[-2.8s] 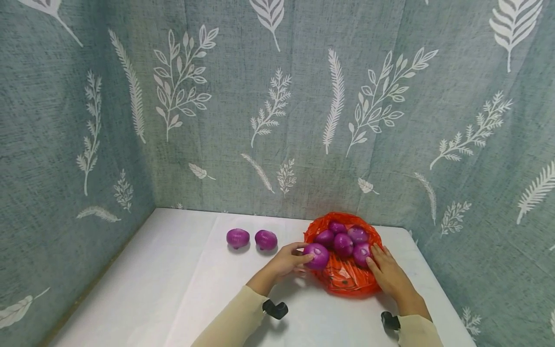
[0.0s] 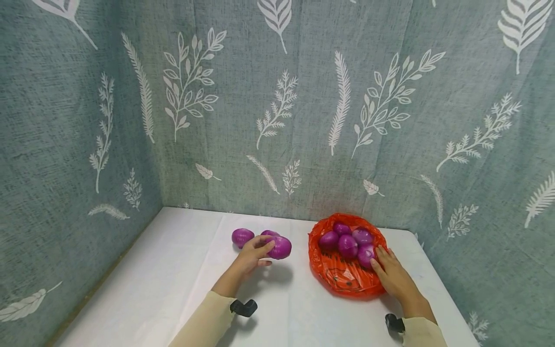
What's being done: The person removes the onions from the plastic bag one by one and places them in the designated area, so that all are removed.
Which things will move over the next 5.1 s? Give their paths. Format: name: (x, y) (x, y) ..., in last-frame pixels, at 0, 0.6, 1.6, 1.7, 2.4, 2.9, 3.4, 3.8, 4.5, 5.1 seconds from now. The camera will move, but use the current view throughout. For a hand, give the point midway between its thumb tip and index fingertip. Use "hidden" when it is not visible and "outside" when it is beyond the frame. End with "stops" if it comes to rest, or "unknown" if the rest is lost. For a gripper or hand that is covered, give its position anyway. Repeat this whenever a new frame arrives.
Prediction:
purple onion: (279, 248) (265, 245) (242, 239) (241, 240) (228, 236) (220, 234) (215, 233) stops
left hand: (267, 238) (252, 237) (229, 232) (229, 232) (216, 227) (208, 225) (203, 225) (201, 226) stops

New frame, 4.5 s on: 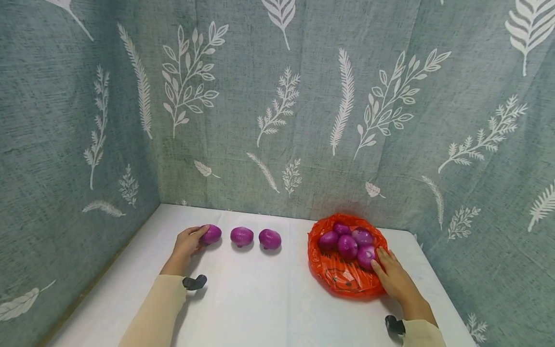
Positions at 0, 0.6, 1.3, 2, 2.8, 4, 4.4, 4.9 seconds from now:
left hand: (198, 227) (199, 226) (200, 226) (198, 227) (200, 228) (194, 226) (201, 219) (219, 215)

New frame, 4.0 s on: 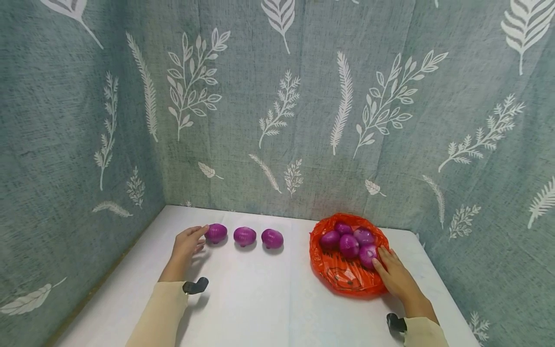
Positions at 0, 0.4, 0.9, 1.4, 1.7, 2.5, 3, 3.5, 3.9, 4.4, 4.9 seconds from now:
left hand: (198, 225) (205, 219) (222, 215) (250, 215) (266, 217) (289, 225) (307, 230) (317, 233) (320, 235) (320, 235) (324, 231)

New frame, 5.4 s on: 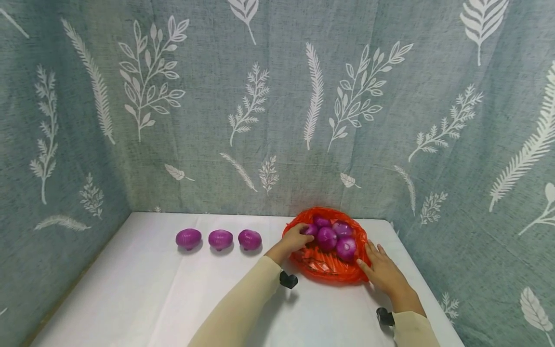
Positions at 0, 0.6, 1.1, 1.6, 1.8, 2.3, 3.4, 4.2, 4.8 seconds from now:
purple onion: (310, 232) (309, 236) (310, 241) (315, 248) (314, 249) (311, 250) (318, 256) (311, 252) (305, 255)
left hand: (305, 231) (302, 234) (304, 241) (307, 241) (307, 240) (307, 240) (309, 249) (302, 247) (295, 250)

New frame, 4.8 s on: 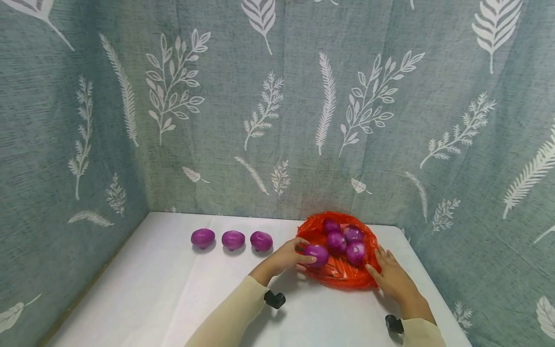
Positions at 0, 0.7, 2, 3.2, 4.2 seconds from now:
purple onion: (316, 256) (303, 259) (278, 261) (261, 266) (258, 269)
left hand: (306, 251) (294, 256) (269, 257) (252, 260) (250, 264)

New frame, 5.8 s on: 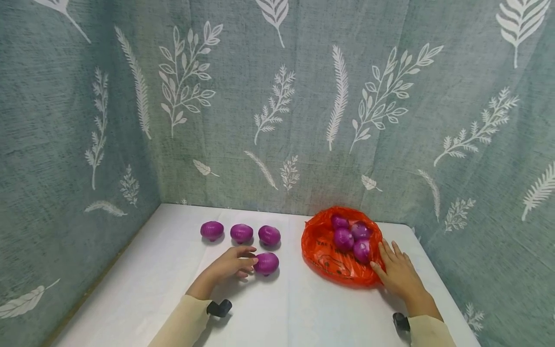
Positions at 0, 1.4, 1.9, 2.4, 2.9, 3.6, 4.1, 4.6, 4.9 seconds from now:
left hand: (250, 254) (259, 248) (258, 246) (277, 236) (299, 230) (320, 233) (330, 235) (333, 231) (334, 231)

